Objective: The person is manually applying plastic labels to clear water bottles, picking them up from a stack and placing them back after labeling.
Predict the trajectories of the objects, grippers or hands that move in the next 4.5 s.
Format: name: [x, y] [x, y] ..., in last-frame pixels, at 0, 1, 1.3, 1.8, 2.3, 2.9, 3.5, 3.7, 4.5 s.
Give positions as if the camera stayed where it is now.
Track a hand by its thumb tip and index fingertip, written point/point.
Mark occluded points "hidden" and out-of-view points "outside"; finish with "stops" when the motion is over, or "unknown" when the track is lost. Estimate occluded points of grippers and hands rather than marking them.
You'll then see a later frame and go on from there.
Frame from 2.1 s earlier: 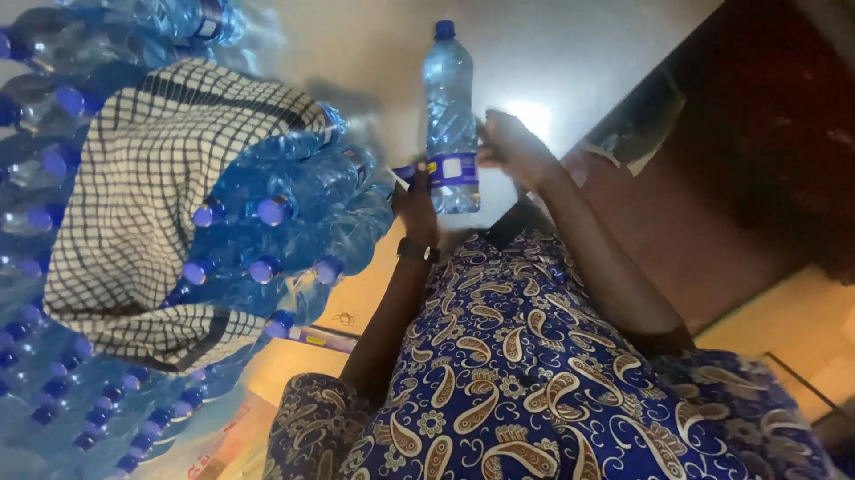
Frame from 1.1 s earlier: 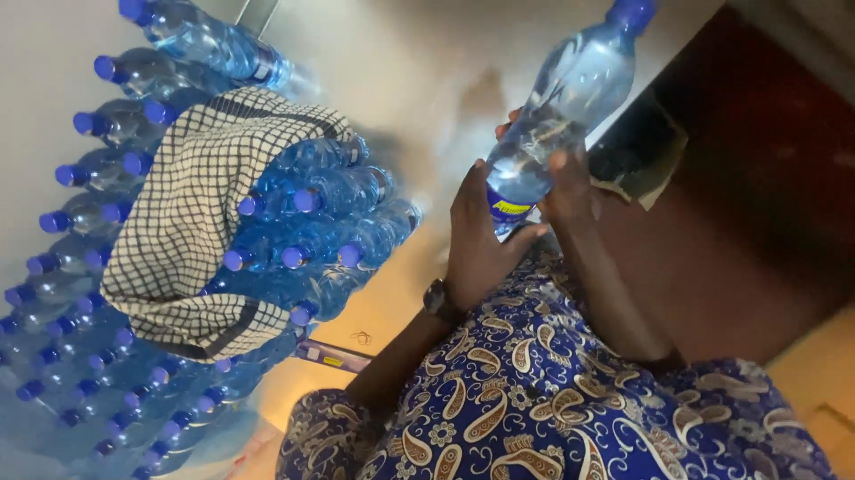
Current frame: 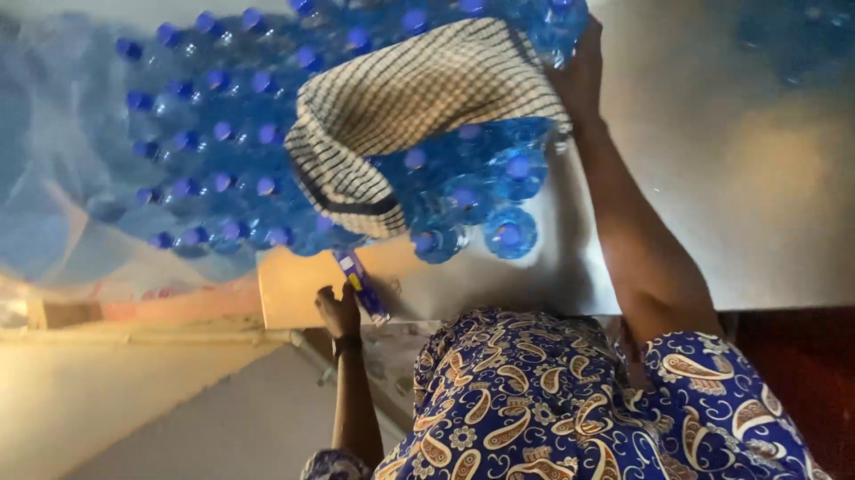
clear water bottle with blue cap: [558, 29] hidden hidden [530, 22] stops
purple plastic label: hidden [330, 282] [380, 291] [546, 296] [614, 344] [641, 373] outside outside [708, 402]
white backing paper strip: hidden hidden hidden hidden hidden [651, 387] [678, 341] hidden hidden
left hand: [349, 282]/[335, 287] [325, 291]/[326, 298] [382, 274]/[383, 281] [576, 312]/[571, 279] [642, 363]/[653, 332] [668, 343]/[649, 328] [648, 307]/[639, 309] [599, 338]/[601, 329] [725, 415]/[729, 411]
right hand: [530, 49]/[572, 10] [616, 212]/[632, 195] [444, 312]/[450, 266] [559, 299]/[542, 291] [625, 356]/[613, 336] [689, 377]/[683, 370] outside outside [735, 431]/[746, 413]

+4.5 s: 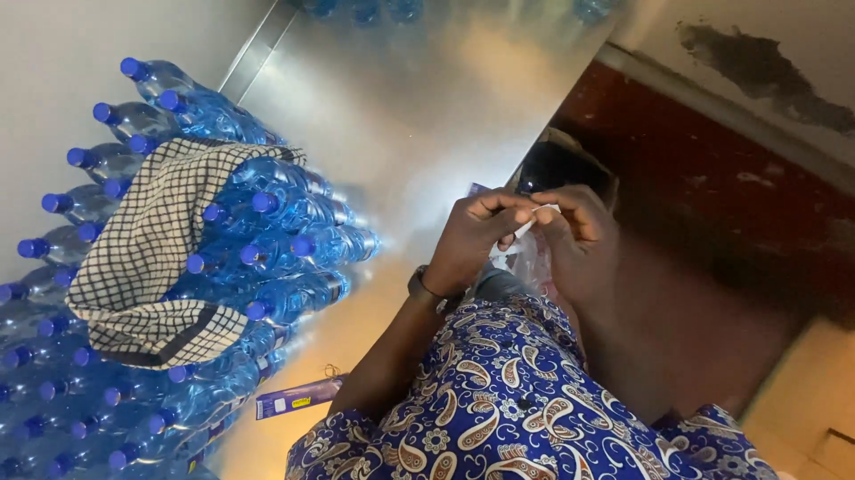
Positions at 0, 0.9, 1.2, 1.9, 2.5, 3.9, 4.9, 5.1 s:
clear water bottle with blue cap: hidden hidden hidden [402, 2] [438, 145] [431, 155] [423, 161] [423, 163]
purple plastic label: [514, 213] [415, 77] [489, 66] [517, 146] [448, 170] [419, 211] [409, 209] [409, 206]
left hand: [526, 210]/[532, 206] [438, 151]/[427, 147] [502, 127]/[477, 102] [425, 36]/[374, 14] [454, 192]/[441, 180] [403, 211]/[401, 210] [393, 207]/[397, 210] [394, 199]/[393, 201]
right hand: [539, 212]/[538, 196] [512, 209]/[521, 201] [527, 119]/[540, 106] [564, 140]/[581, 131] [481, 157]/[492, 151] [450, 195]/[457, 193] [420, 149]/[436, 154] [420, 158]/[437, 154]

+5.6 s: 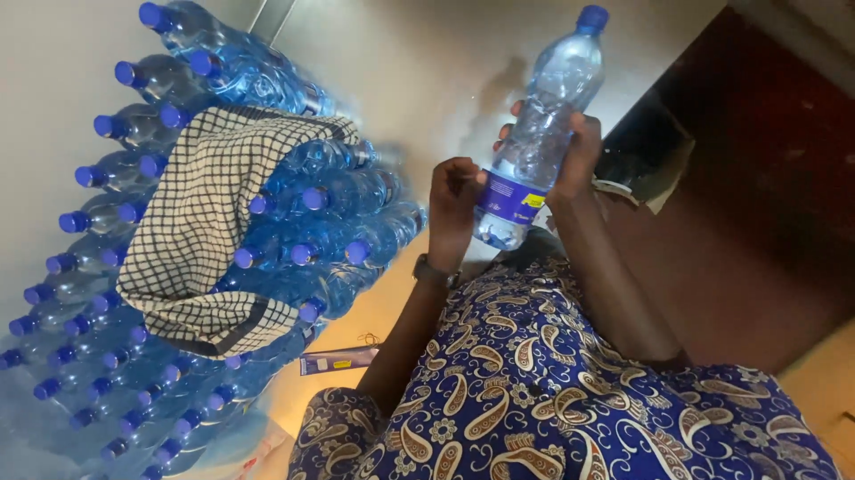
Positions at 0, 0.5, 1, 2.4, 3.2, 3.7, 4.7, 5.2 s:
clear water bottle with blue cap: [541, 133] [554, 125] [374, 70] [299, 95] stops
purple plastic label: [512, 200] [515, 214] [391, 113] hidden hidden hidden hidden hidden
purple plastic label: hidden hidden hidden [298, 355] [385, 271] [506, 215] [392, 165] [517, 105]
white backing paper strip: hidden hidden hidden hidden [352, 280] hidden hidden [640, 154]
left hand: [478, 172]/[466, 160] [563, 219]/[506, 148] [404, 333]/[400, 324] [331, 348]/[273, 357] [346, 280]/[328, 266] [392, 273]/[365, 244] [322, 184]/[328, 176] [467, 165]/[473, 153]
right hand: [576, 107]/[518, 97] [585, 132]/[519, 85] [362, 92]/[372, 34] [313, 366]/[296, 337] [402, 270]/[412, 272] [521, 216]/[523, 219] unknown

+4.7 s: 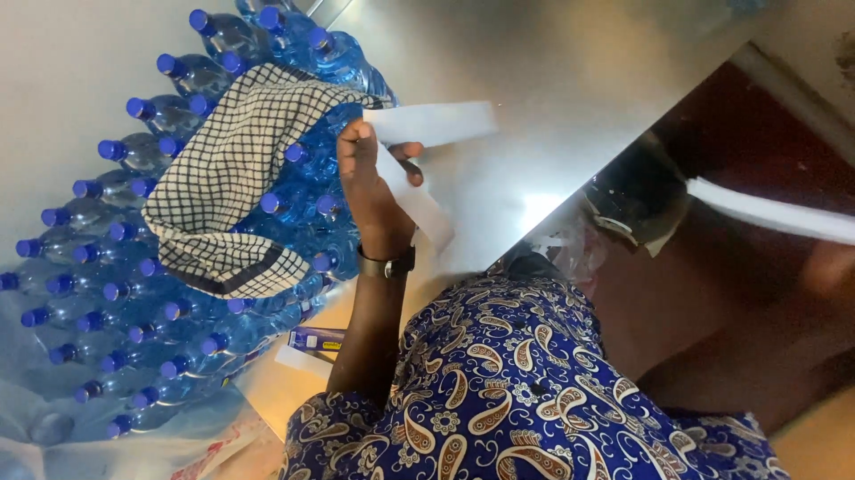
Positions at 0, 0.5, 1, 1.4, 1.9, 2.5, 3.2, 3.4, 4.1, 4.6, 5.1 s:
clear water bottle with blue cap: hidden hidden hidden hidden outside [513, 138] [511, 137] [511, 137] [490, 151] [492, 154] [546, 126]
purple plastic label: [430, 123] [550, 81] [570, 88] [657, 68] [599, 153] [499, 160] [491, 180] [491, 182] [470, 190] [469, 192] [521, 194]
left hand: [366, 129]/[371, 125] [499, 129]/[504, 123] [584, 166]/[585, 133] [539, 28]/outside outside [526, 186]/[494, 163] [484, 170]/[473, 172] [485, 171]/[473, 178] [477, 211]/[464, 191] [466, 185]/[462, 193] [492, 162]/[488, 160]

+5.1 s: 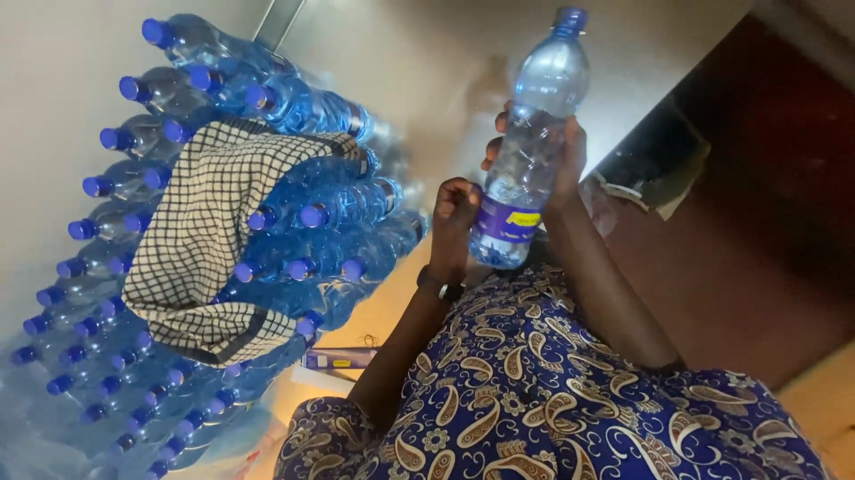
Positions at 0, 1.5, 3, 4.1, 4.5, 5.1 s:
clear water bottle with blue cap: [532, 144] [276, 2] hidden hidden [248, 23] [248, 23]
purple plastic label: [323, 380] [323, 380] [245, 418] [431, 351] [457, 306] [582, 233]
white backing paper strip: hidden hidden hidden hidden [419, 310] [471, 326]
left hand: [476, 191]/[471, 185] [289, 424]/[303, 426] [282, 430]/[303, 414] [411, 373]/[405, 352] [394, 301]/[392, 308] [441, 287]/[430, 259]
right hand: [571, 120]/[507, 105] [280, 33]/outside [366, 357]/[350, 332] [447, 336]/[449, 327] [488, 300]/[494, 301] [589, 258]/[593, 251]

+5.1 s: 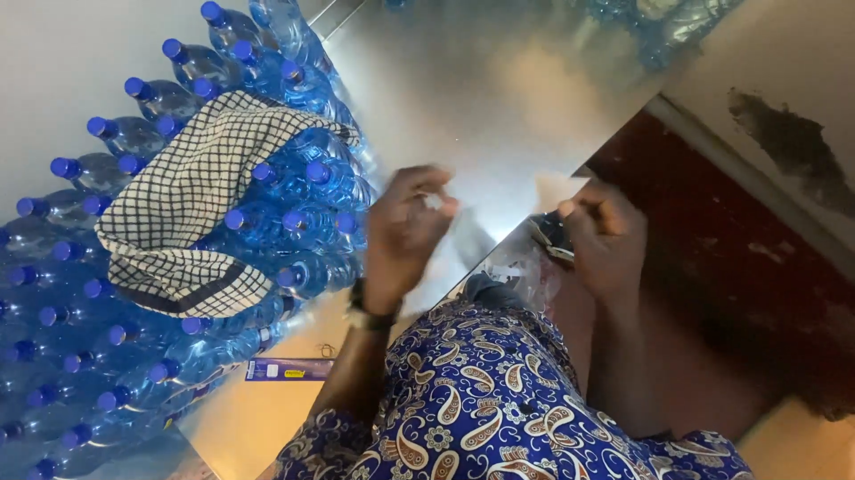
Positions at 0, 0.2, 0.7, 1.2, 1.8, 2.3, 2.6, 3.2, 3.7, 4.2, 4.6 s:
clear water bottle with blue cap: hidden hidden hidden hidden hidden hidden hidden hidden outside [470, 141] [482, 163]
purple plastic label: [558, 191] [537, 219] [476, 196] [446, 149] [534, 202] [525, 140] [520, 155] [588, 203] [570, 186] [518, 170] [482, 195]
white backing paper strip: [470, 250] [484, 258] [516, 276] [781, 262] [498, 290] [542, 261] hidden hidden hidden hidden hidden
left hand: [451, 204]/[442, 180] [530, 210]/[536, 192] [528, 222]/[537, 220] [389, 157]/[389, 148] [507, 191]/[511, 187] [516, 190]/[513, 175] [537, 211]/[533, 186] [430, 50]/[413, 32] outside [485, 124]/[455, 123] [497, 201]/[484, 194]
right hand: [566, 204]/[568, 203] [541, 221]/[541, 221] [556, 228]/[538, 210] [813, 280]/[803, 270] [510, 286]/[496, 266] [538, 284]/[553, 276] [547, 239]/[535, 232] [647, 208]/[640, 210] [620, 195]/[621, 196] [577, 146]/[576, 147] [526, 167]/[530, 169]

